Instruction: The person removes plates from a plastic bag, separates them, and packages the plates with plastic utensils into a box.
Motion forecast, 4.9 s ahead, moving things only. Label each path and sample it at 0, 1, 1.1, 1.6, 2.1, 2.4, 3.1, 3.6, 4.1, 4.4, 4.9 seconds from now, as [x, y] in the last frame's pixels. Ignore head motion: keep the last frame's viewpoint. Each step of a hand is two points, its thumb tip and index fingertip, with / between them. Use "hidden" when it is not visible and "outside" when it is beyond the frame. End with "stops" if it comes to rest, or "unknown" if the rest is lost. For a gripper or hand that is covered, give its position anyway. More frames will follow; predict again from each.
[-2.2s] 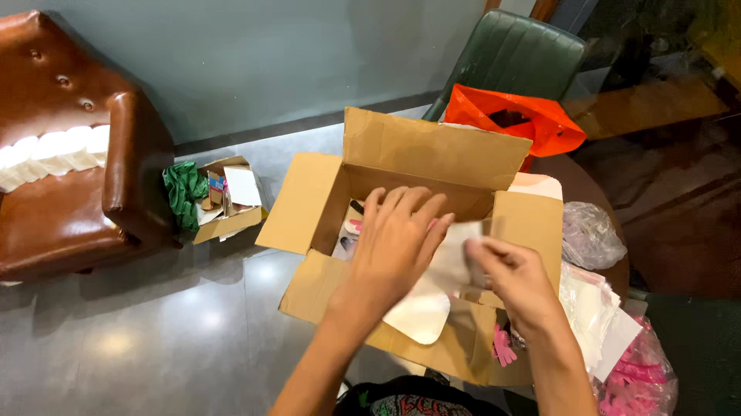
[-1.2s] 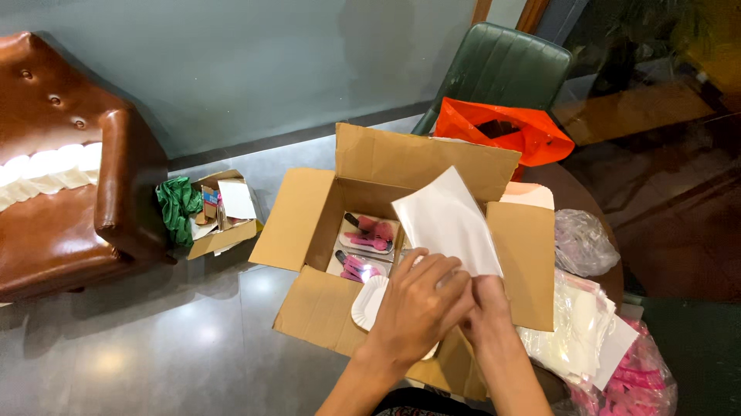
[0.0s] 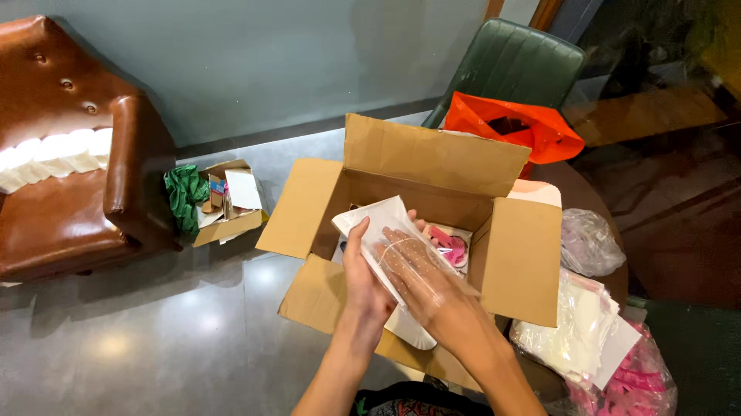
clear plastic sleeve with white paper insert: [384, 245] [332, 246] [332, 245] [335, 246] [336, 241] [342, 248] [368, 246] [401, 256] [411, 266] [411, 263] [452, 264]
small stack of white paper plates: [408, 321] [400, 307] [401, 307] [415, 311] [411, 299] [402, 295] [393, 286] [406, 266] [414, 263] [410, 259] [454, 263]
left hand: [368, 218]/[414, 213] [319, 233]/[346, 216] [319, 232]/[344, 215] [320, 231]/[348, 215] [325, 229]/[356, 210] [337, 232]/[371, 215] [337, 237]/[398, 224] [374, 245]/[427, 245] [392, 251]/[426, 262] [405, 258]/[424, 258] [476, 285]/[464, 271]
right hand: [396, 280]/[377, 249] [410, 345]/[420, 299] [410, 344]/[420, 300] [430, 358]/[432, 314] [420, 344]/[428, 306] [405, 340]/[417, 305] [410, 339]/[438, 290] [409, 324]/[456, 275] [416, 313]/[459, 268] [433, 334]/[467, 271] [517, 292]/[513, 279]

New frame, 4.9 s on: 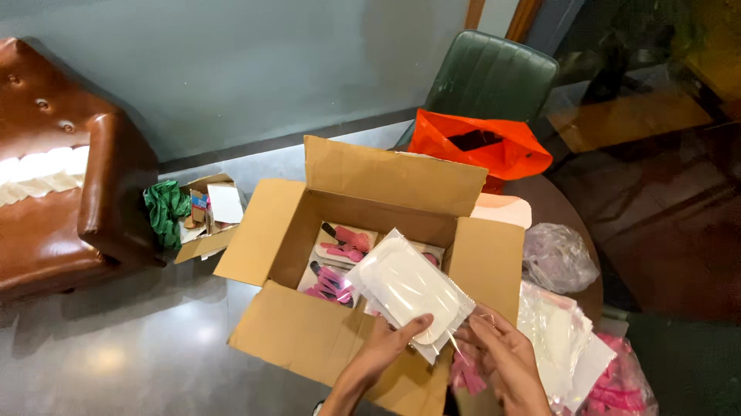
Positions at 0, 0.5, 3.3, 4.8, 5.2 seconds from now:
clear plastic sleeve with white paper insert: [409, 291] [393, 272] hidden [352, 261] [394, 247]
small stack of white paper plates: [410, 291] [394, 270] hidden [353, 266] [393, 250]
left hand: [428, 316]/[422, 298] [384, 287]/[382, 282] [369, 224]/[364, 226] [331, 270]/[333, 263] [367, 245]/[363, 241]
right hand: [474, 322]/[472, 306] [434, 274]/[439, 262] [446, 128]/[451, 132] [497, 130]/[495, 132] [551, 181]/[570, 154]

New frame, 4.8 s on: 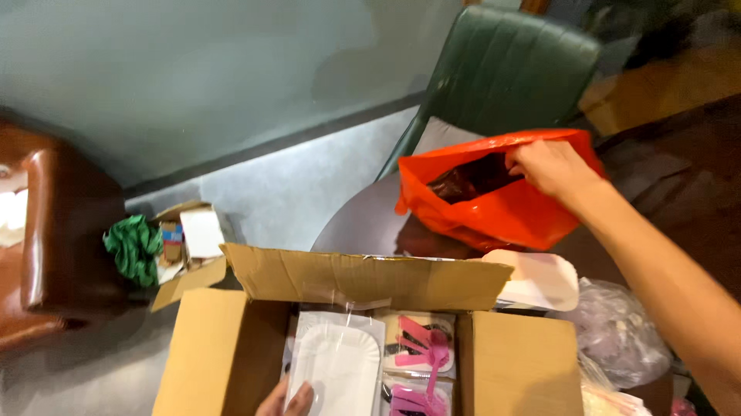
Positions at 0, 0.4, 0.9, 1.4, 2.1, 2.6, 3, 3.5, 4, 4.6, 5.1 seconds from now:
clear plastic sleeve with white paper insert: [336, 362] [385, 378] outside outside outside outside outside outside outside outside outside
small stack of white paper plates: [337, 370] [385, 384] outside outside outside outside outside outside outside outside outside
black plastic cake server: hidden [685, 295] outside outside outside outside outside outside outside outside outside
left hand: [307, 386]/[311, 364] [346, 387]/[343, 363] outside outside outside outside/[310, 408] outside outside/[284, 407] outside outside outside
right hand: [518, 169]/[516, 170] [649, 354]/[680, 299] outside outside outside outside outside outside outside outside outside

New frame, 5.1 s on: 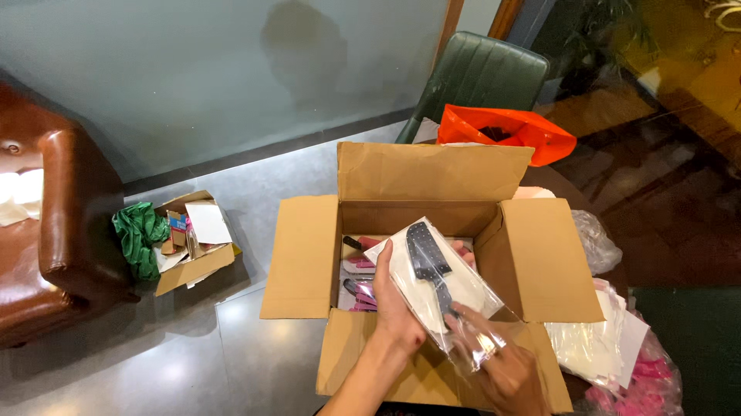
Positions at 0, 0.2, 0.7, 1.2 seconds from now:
clear plastic sleeve with white paper insert: [432, 283] [437, 283] [404, 266] [396, 262]
small stack of white paper plates: [433, 285] [438, 286] [406, 268] [398, 265]
black plastic cake server: [434, 272] [434, 270] [399, 259] [396, 257]
left hand: [390, 240]/[453, 243] [398, 241]/[460, 245] [379, 239]/[397, 244] [384, 243]/[391, 249]
right hand: [459, 344]/[449, 323] [453, 346]/[437, 317] [511, 333]/[504, 307] [511, 337]/[508, 313]

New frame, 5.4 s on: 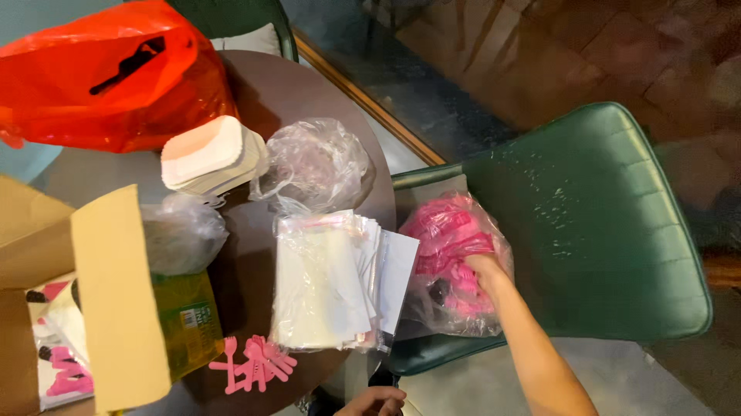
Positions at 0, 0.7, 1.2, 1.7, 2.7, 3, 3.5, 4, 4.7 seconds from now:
bunch of pink plastic forks: [467, 283] [470, 331] [331, 415] outside [14, 346] outside outside [41, 356] [12, 375]
left hand: outside/[404, 394] outside outside outside outside outside outside outside outside
right hand: [461, 257]/[457, 250] [459, 331]/[464, 339] [317, 402]/outside outside outside/[4, 352] outside outside [11, 352]/[44, 328] outside/[0, 376]

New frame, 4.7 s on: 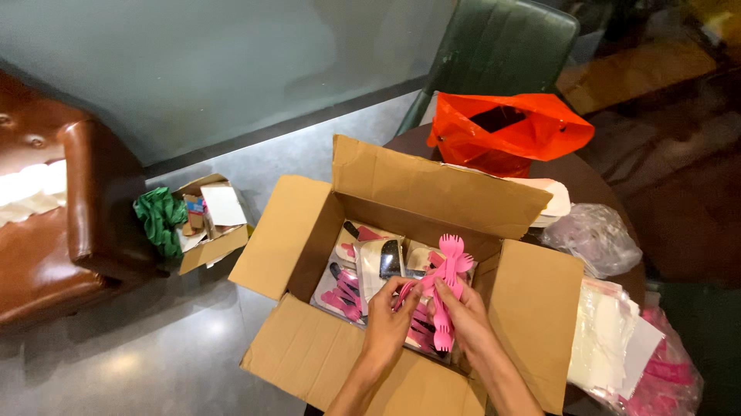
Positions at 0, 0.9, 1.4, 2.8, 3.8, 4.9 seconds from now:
bunch of pink plastic forks: [446, 291] [468, 286] [451, 295] [460, 289] [433, 317] [433, 309]
small set of pink plastic forks: [405, 292] [387, 291] [380, 286] [388, 281] [387, 276] [370, 284]
left hand: [421, 285]/[422, 290] [394, 293]/[399, 295] [378, 266]/[385, 264] [385, 271]/[394, 252] [383, 264]/[390, 250] [360, 265]/[368, 256]
right hand: [436, 280]/[430, 287] [456, 277]/[450, 283] [439, 286]/[433, 297] [449, 282]/[439, 288] [419, 304]/[410, 318] [425, 309]/[421, 303]

